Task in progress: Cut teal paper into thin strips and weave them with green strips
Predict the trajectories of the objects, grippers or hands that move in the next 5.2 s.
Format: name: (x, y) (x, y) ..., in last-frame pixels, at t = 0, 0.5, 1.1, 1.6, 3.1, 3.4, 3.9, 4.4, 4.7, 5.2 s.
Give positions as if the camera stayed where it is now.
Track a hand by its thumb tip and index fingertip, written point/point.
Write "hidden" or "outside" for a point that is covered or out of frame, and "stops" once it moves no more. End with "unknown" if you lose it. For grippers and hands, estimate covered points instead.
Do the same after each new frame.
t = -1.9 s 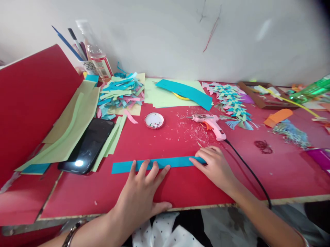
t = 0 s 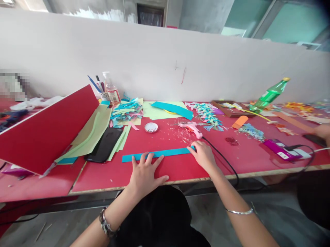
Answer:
teal paper strip: (160, 154) (159, 153) (159, 154) (156, 155) (156, 151) (155, 155) (145, 154) (152, 156) (150, 160) (158, 151)
left hand: (167, 175)/(163, 156) (170, 176)/(163, 157) (152, 178)/(149, 158) (135, 163)/(132, 158) (152, 153)/(153, 148) (150, 152)/(149, 157) (135, 152)/(131, 159) (146, 156)/(147, 158) (146, 155)/(143, 160) (131, 150)/(133, 140)
right hand: (187, 147)/(192, 149) (167, 172)/(161, 155) (186, 164)/(181, 153) (180, 158)/(177, 151) (158, 149)/(158, 153) (161, 150)/(161, 154) (191, 142)/(191, 146) (155, 155)/(158, 159) (155, 155)/(159, 161) (172, 150)/(170, 154)

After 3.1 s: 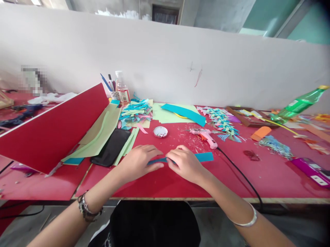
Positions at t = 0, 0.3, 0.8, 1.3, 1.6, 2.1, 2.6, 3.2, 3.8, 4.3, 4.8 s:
teal paper strip: (166, 160) (166, 164) (155, 162) (162, 165) (159, 170) (169, 161) (169, 172) (163, 166) (159, 171) (160, 175) (173, 162)
left hand: (163, 163)/(163, 156) (161, 162)/(158, 166) (144, 159)/(139, 166) (155, 165)/(157, 167) (155, 164)/(151, 168) (140, 157)/(143, 146) (168, 168)/(161, 172) (148, 163)/(145, 168) (154, 167)/(153, 172) (161, 167)/(155, 173) (131, 151)/(133, 146)
right hand: (169, 158)/(169, 162) (173, 159)/(172, 164) (206, 153)/(205, 158) (166, 165)/(168, 169) (166, 166)/(170, 173) (186, 162)/(183, 165) (176, 166)/(175, 173) (204, 164)/(201, 168) (176, 171)/(173, 169) (169, 169)/(175, 179) (198, 164)/(196, 169)

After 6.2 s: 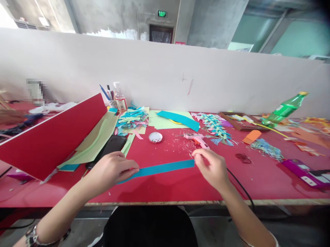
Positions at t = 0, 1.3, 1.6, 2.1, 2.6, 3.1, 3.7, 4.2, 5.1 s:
teal paper strip: (152, 170) (159, 168) (155, 168) (161, 175) (148, 167) (157, 172) (161, 169) (160, 158) (164, 183)
left hand: (136, 169)/(135, 172) (160, 168)/(159, 166) (147, 164)/(137, 173) (161, 173)/(153, 178) (139, 163)/(130, 171) (152, 174)/(150, 175) (126, 159)/(123, 166) (153, 150)/(159, 135) (169, 152)/(165, 152)
right hand: (197, 155)/(192, 156) (173, 166)/(173, 172) (187, 165)/(193, 174) (167, 170)/(163, 175) (193, 165)/(193, 172) (169, 171)/(168, 176) (191, 169)/(194, 179) (169, 170)/(171, 179) (163, 132)/(166, 134)

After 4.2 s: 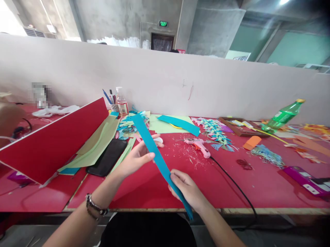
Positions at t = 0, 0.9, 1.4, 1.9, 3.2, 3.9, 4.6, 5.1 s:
teal paper strip: (161, 163) (165, 189) (167, 185) (172, 183) (161, 189) (157, 189) (154, 186) (152, 183)
left hand: (155, 154)/(161, 140) (170, 157)/(166, 157) (165, 144)/(163, 152) (157, 144)/(159, 144) (158, 143)/(160, 150) (157, 143)/(158, 148) (157, 142)/(158, 150) (158, 143)/(157, 151)
right hand: (170, 175)/(172, 185) (165, 137)/(167, 139) (164, 142)/(163, 144) (160, 145)/(162, 150) (161, 143)/(163, 151) stops

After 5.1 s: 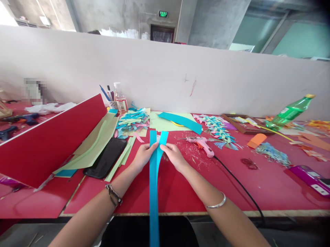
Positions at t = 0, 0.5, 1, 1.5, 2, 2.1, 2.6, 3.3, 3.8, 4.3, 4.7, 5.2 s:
teal paper strip: (154, 185) (155, 179) (155, 172) (158, 165) (156, 160) (155, 158) (153, 155) (154, 153) (154, 149) (154, 146) (155, 143) (154, 140)
right hand: (161, 145)/(163, 153) (160, 145)/(163, 153) (162, 144)/(165, 153) (161, 144)/(166, 153) (164, 141)/(167, 152) (161, 144)/(164, 154) (162, 143)/(165, 152) (160, 144)/(160, 150) (161, 143)/(164, 152) (162, 143)/(165, 152) (165, 140)/(167, 150) (163, 142)/(166, 150)

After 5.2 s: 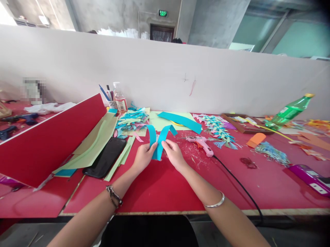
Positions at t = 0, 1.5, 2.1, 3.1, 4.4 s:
teal paper strip: (153, 140) (141, 126) (183, 175) (179, 190) (172, 189)
teal paper strip: hidden (160, 170) (161, 160) stops
left hand: (159, 144)/(156, 154) (147, 133)/(150, 132) (156, 180)/(162, 175) (155, 192)/(154, 194) (151, 189)/(150, 190)
right hand: (162, 142)/(165, 149) (185, 158)/(182, 161) (194, 177)/(197, 162) (166, 191)/(166, 195) (164, 189)/(169, 190)

